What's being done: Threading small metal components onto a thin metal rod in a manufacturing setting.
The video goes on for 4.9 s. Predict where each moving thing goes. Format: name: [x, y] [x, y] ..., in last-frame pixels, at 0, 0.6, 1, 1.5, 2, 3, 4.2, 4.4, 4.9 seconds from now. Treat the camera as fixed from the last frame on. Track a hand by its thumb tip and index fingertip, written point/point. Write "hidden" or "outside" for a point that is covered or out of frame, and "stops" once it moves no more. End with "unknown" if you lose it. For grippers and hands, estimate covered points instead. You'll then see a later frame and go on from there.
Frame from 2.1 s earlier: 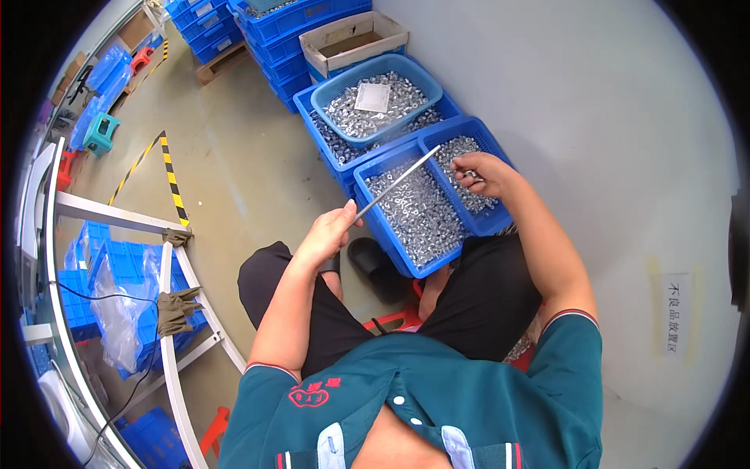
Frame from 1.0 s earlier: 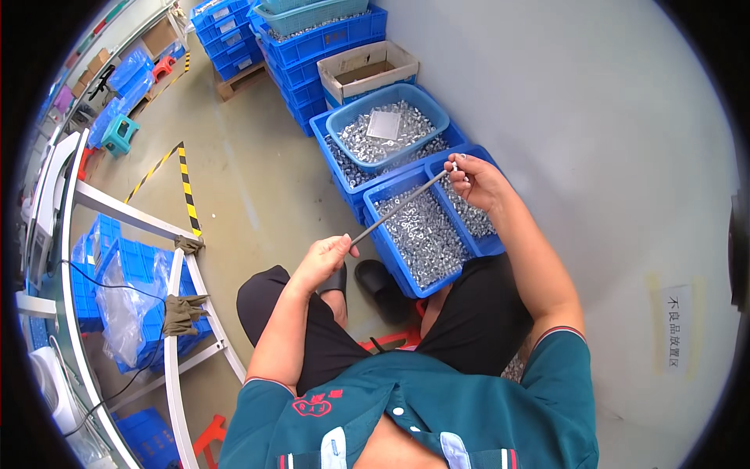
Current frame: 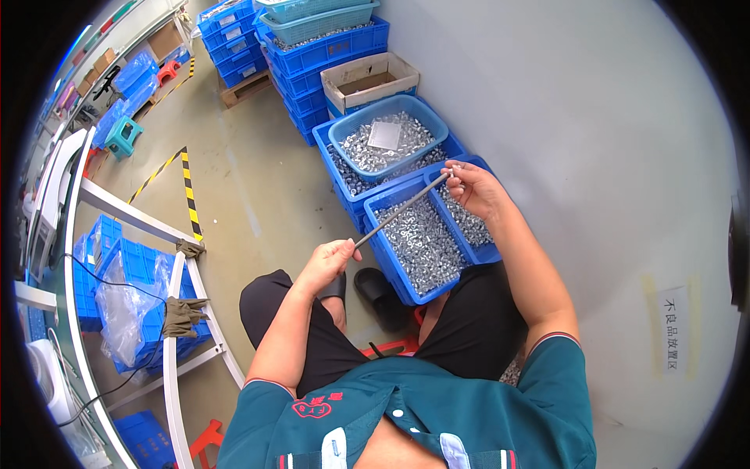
thin metal rod: [401, 210] [404, 208] [403, 206] [400, 199] [402, 204] [404, 185] [399, 191] [401, 191] [407, 201]
handful of small metal nuts: [456, 183] [456, 185] [457, 180] [458, 178] [449, 181] [435, 214] [437, 208] [448, 197] [466, 179]
left hand: [352, 241]/[357, 259] [359, 243]/[362, 258] [361, 246]/[364, 256] [358, 241]/[362, 252] [363, 247]/[366, 255] [367, 236]/[370, 243] [360, 237]/[362, 245] [358, 238]/[361, 246] [362, 245]/[363, 252]
right hand: [454, 165]/[449, 164] [455, 159]/[446, 165] [452, 160]/[445, 161] [455, 158]/[441, 160] [452, 155]/[435, 151] [418, 196]/[408, 197] [423, 191]/[413, 186] [438, 182]/[431, 177] [466, 152]/[457, 156]

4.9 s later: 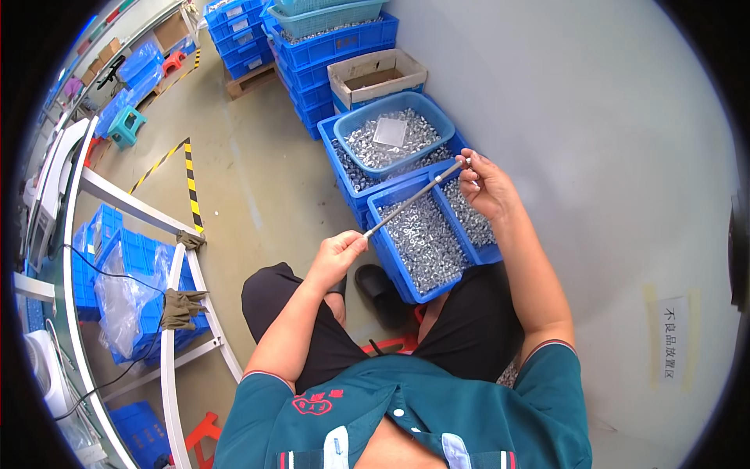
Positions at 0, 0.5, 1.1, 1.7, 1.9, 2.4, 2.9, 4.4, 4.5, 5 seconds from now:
handful of small metal nuts: [472, 179] [466, 184] [465, 184] [465, 184] [462, 184] [470, 185] hidden [452, 199] [456, 189] [473, 179]
right hand: [474, 152]/[464, 155] [464, 155]/[456, 162] [429, 180]/[423, 185] [466, 160]/[456, 171] [464, 160]/[455, 169] [465, 155]/[459, 166] [421, 190]/[421, 195] [447, 189]/[436, 179] [455, 187]/[446, 170] [475, 156]/[471, 157]

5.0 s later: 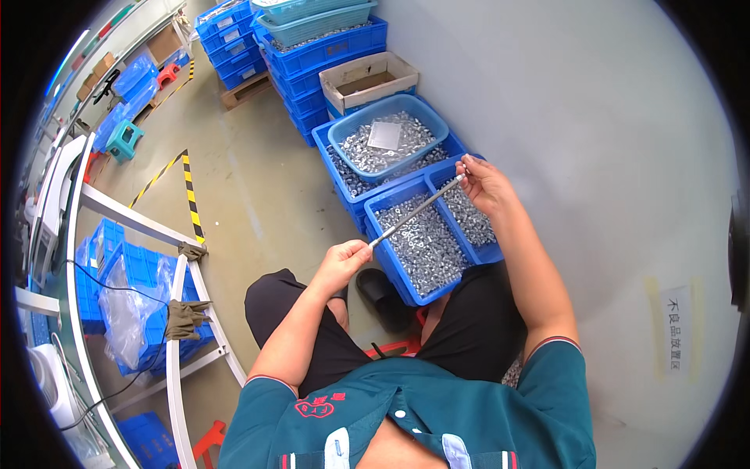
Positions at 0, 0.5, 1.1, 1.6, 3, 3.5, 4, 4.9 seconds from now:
thin metal rod: [416, 211] [408, 208] [405, 205] [414, 195] [408, 217] [405, 197] [416, 208] [416, 215]
handful of small metal nuts: [468, 179] [464, 179] [460, 179] hidden hidden [450, 190] [462, 169] hidden
right hand: [468, 156]/[464, 157] [463, 161]/[456, 161] [457, 159]/[451, 165] [396, 224]/[392, 224] [444, 176]/[450, 183] [452, 184]/[442, 170] [468, 158]/[460, 150] [464, 164]/[454, 164]

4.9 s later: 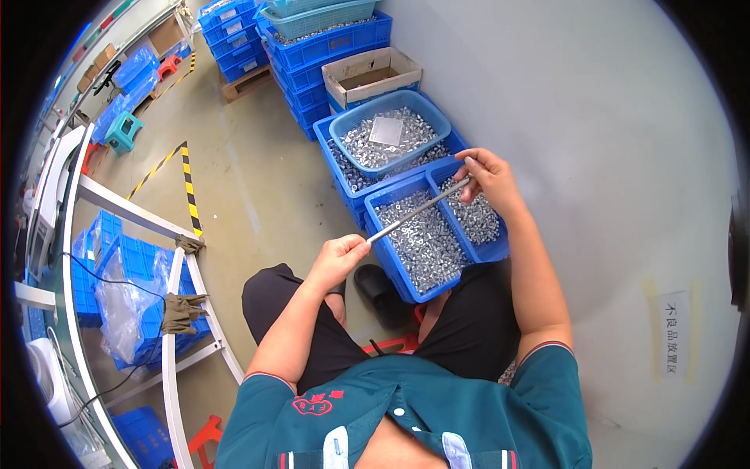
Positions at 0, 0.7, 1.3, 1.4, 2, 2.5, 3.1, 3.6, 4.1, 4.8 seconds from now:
thin metal rod: [417, 211] [416, 213] [407, 218] [408, 215] [418, 207] [417, 195] [386, 174] [391, 176] [395, 179] [391, 182]
handful of small metal nuts: hidden hidden hidden hidden hidden hidden hidden [408, 232] [420, 240] [427, 217]
left hand: [368, 246]/[366, 253] [366, 247]/[364, 254] [357, 245]/[353, 245] [357, 244]/[353, 244] [361, 241]/[359, 245] [370, 235]/[368, 241] [353, 224]/[356, 236] [355, 227]/[358, 238] [357, 229]/[359, 239] [355, 230]/[357, 244]
right hand: [467, 161]/[457, 161] [466, 168]/[456, 168] [459, 184]/[452, 183] [461, 177]/[455, 174] [478, 158]/[469, 175] [430, 178]/[417, 188] [405, 255]/[398, 235] [399, 243]/[401, 237] [415, 221]/[411, 227] [425, 203]/[421, 205]

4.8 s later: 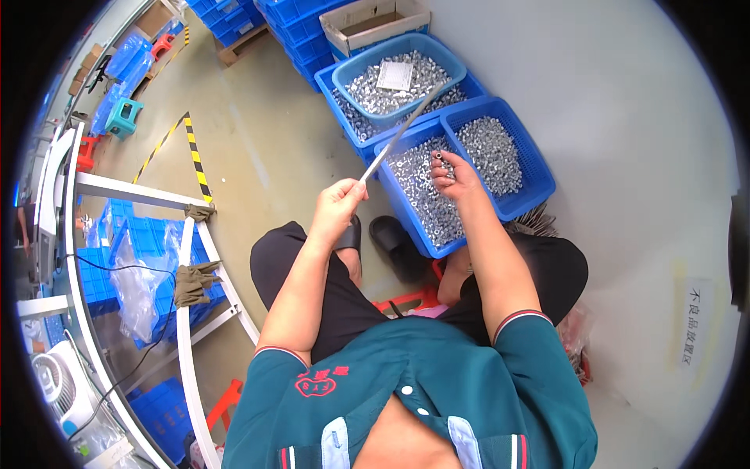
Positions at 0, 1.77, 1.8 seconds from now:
thin metal rod: [401, 130] [416, 179] [415, 178]
handful of small metal nuts: [444, 166] [473, 134] [471, 134]
left hand: [363, 184]/[366, 199] [379, 237]/[382, 248] [377, 236]/[380, 246]
right hand: [442, 151]/[437, 154] [460, 114]/[458, 117] [458, 114]/[456, 117]

